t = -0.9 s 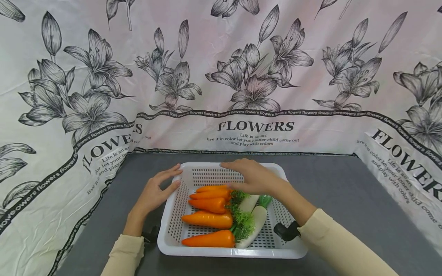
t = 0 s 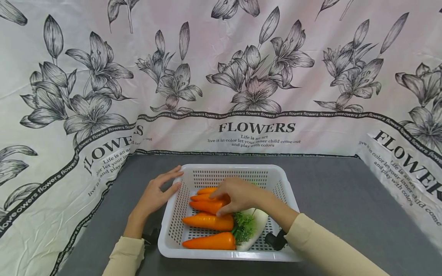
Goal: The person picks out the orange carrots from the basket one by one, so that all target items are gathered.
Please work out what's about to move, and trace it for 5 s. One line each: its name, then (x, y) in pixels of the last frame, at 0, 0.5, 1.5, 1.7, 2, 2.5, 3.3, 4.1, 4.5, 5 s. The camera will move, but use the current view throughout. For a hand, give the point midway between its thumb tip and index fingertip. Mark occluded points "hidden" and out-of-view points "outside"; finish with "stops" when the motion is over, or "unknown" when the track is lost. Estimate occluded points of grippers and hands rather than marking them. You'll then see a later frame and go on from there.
orange carrot: (211, 207) (211, 209) (224, 194) (235, 189) (253, 172) (294, 161) (294, 172) (289, 173) (288, 172) (291, 175)
right hand: (217, 207) (217, 209) (236, 193) (246, 187) (265, 172) (302, 162) (297, 174) (293, 176) (295, 174) (298, 155)

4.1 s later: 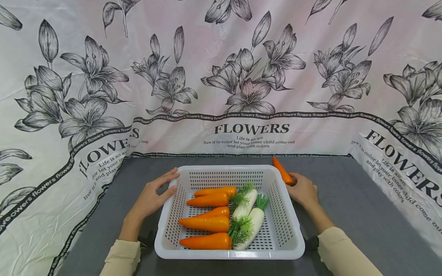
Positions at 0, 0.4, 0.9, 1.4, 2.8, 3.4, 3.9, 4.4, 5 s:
orange carrot: (210, 201) (210, 201) (210, 201) (210, 201) (210, 203) (210, 204) (216, 189) (249, 167) (290, 160)
right hand: (288, 176) (290, 174) (292, 155) (256, 157) (219, 200) (220, 202) (227, 187) (258, 166) (297, 163)

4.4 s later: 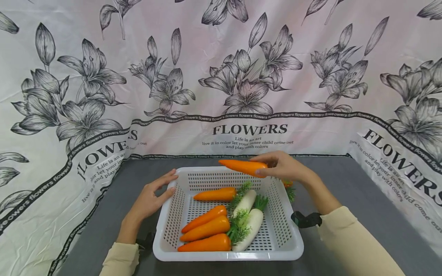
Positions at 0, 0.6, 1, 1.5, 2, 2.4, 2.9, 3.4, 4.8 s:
orange carrot: (245, 167) (287, 160) (297, 171) (294, 170) (293, 170) (297, 173) stops
right hand: (256, 167) (295, 163) (303, 172) (301, 173) (300, 173) (301, 158) (274, 147) (245, 158) (229, 193)

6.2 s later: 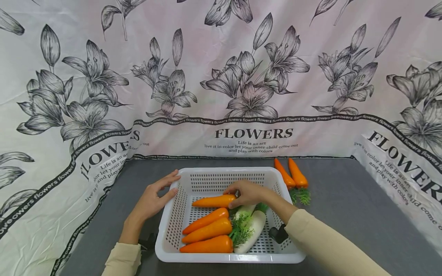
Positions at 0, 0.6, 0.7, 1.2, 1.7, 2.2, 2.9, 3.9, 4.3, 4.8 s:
orange carrot: (216, 202) (215, 196) (215, 194) (230, 175) (271, 160) (306, 162) (317, 175) (315, 177) (315, 178) (317, 180)
right hand: (229, 201) (228, 195) (229, 193) (244, 176) (281, 162) (313, 167) (321, 178) (319, 179) (321, 178) (314, 161)

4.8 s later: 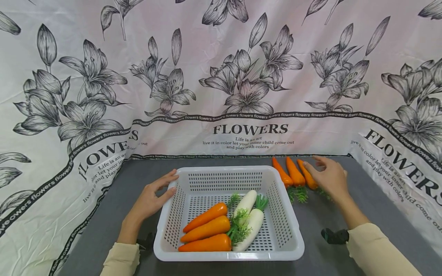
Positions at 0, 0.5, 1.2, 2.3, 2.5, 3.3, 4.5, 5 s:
orange carrot: (207, 216) (207, 216) (207, 216) (207, 216) (207, 216) (210, 211) (217, 186) (254, 163)
right hand: (310, 159) (276, 152) (238, 174) (220, 206) (219, 207) (224, 206) (231, 184) (267, 165)

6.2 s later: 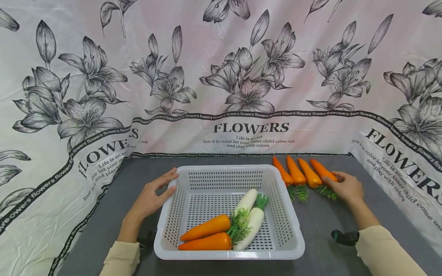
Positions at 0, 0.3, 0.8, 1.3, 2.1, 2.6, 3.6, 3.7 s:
right hand: (330, 174) (327, 175) (328, 174) (319, 150) (245, 158) (221, 185) (218, 223) (218, 223)

